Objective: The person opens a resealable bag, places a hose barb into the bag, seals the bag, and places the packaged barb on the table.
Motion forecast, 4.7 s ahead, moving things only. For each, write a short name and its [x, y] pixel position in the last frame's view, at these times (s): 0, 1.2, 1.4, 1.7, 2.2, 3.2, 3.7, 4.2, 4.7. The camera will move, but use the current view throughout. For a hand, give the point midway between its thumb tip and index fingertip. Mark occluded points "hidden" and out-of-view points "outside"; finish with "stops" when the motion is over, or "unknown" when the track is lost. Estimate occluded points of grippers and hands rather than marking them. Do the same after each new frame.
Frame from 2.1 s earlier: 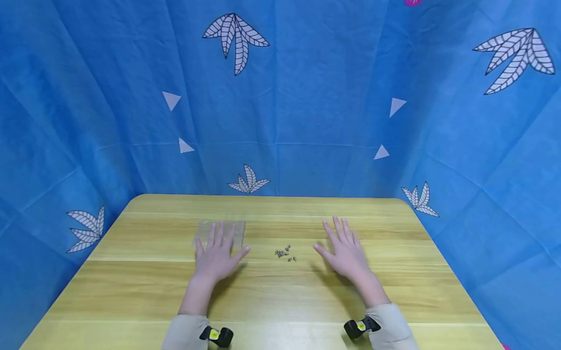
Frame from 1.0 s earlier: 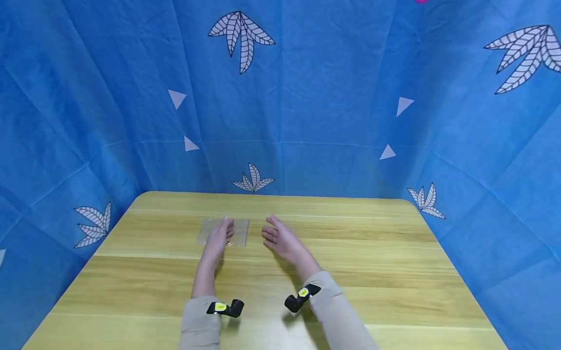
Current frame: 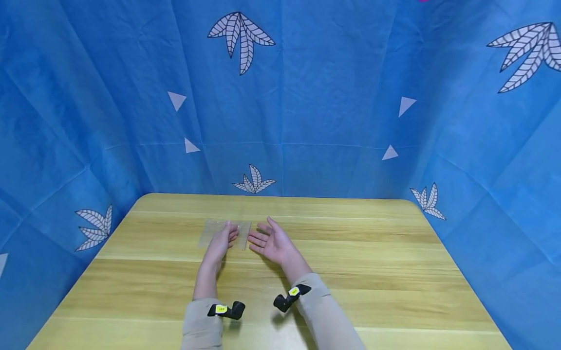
clear resealable plastic bag: [224, 234] [223, 236] [223, 235] [224, 234] [229, 238] [233, 256] stops
left hand: [237, 222] [240, 234] [239, 234] [239, 234] [244, 234] [255, 248] stops
right hand: [265, 221] [259, 224] [258, 224] [257, 225] [255, 229] [256, 247] [254, 250] stops

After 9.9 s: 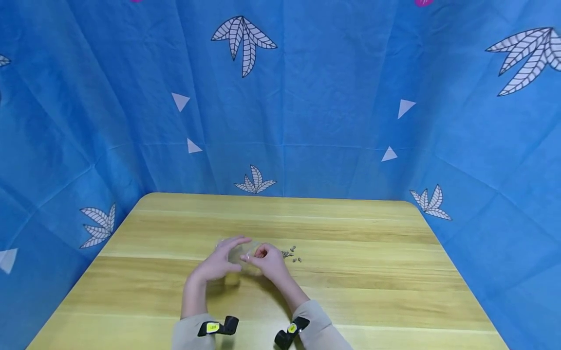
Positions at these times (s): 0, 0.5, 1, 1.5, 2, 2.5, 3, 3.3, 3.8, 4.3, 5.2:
clear resealable plastic bag: [238, 254] [240, 254] [243, 254] [244, 253] [246, 252] [249, 252] [249, 251] [249, 251] [250, 251] [254, 252] [258, 254]
small metal hose barb: [300, 260] [300, 260] [300, 260] [300, 260] [300, 260] [300, 260] [300, 260] [299, 259] [299, 258] [299, 255] [278, 249]
left hand: [250, 252] [258, 251] [262, 253] [260, 252] [260, 249] [265, 250] [264, 249] [264, 249] [264, 249] [270, 250] [273, 251]
right hand: [251, 256] [252, 252] [254, 250] [255, 249] [275, 240] [299, 239] [302, 254] [301, 258] [300, 258] [301, 253] [280, 248]

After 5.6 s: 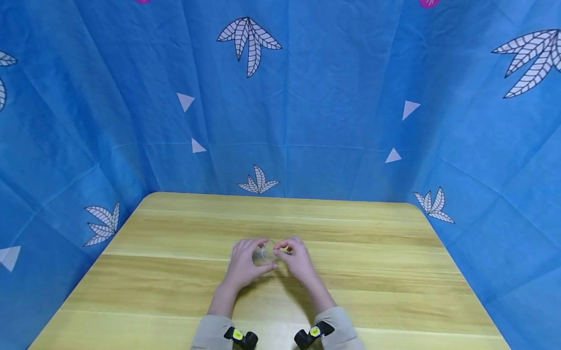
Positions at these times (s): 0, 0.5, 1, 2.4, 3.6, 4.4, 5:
small metal hose barb: hidden hidden hidden [296, 261] [294, 252] [278, 248] [272, 252]
right hand: [276, 249] [276, 251] [284, 245] [299, 259] [298, 253] [280, 249] [274, 251]

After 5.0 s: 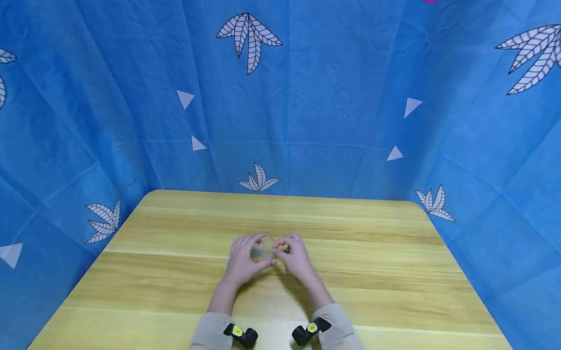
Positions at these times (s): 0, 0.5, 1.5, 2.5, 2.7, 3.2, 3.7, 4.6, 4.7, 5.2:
small metal hose barb: hidden hidden hidden [295, 251] [293, 251] [293, 250] [295, 246] [278, 241] [276, 242] [271, 245]
right hand: [275, 249] [275, 249] [296, 245] [295, 253] [295, 254] [296, 251] [297, 246] [280, 242] [278, 243] [273, 246]

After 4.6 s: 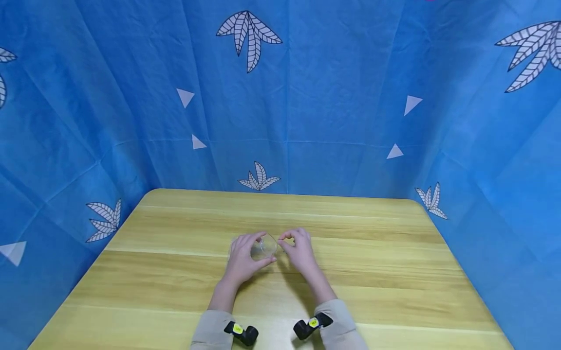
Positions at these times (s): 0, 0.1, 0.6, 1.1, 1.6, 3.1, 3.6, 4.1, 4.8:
small metal hose barb: hidden hidden hidden hidden hidden [290, 253] [290, 251] [289, 243] [275, 245]
right hand: [280, 240] [279, 241] [274, 244] [275, 243] [286, 241] [291, 253] [292, 251] [291, 243] [277, 245]

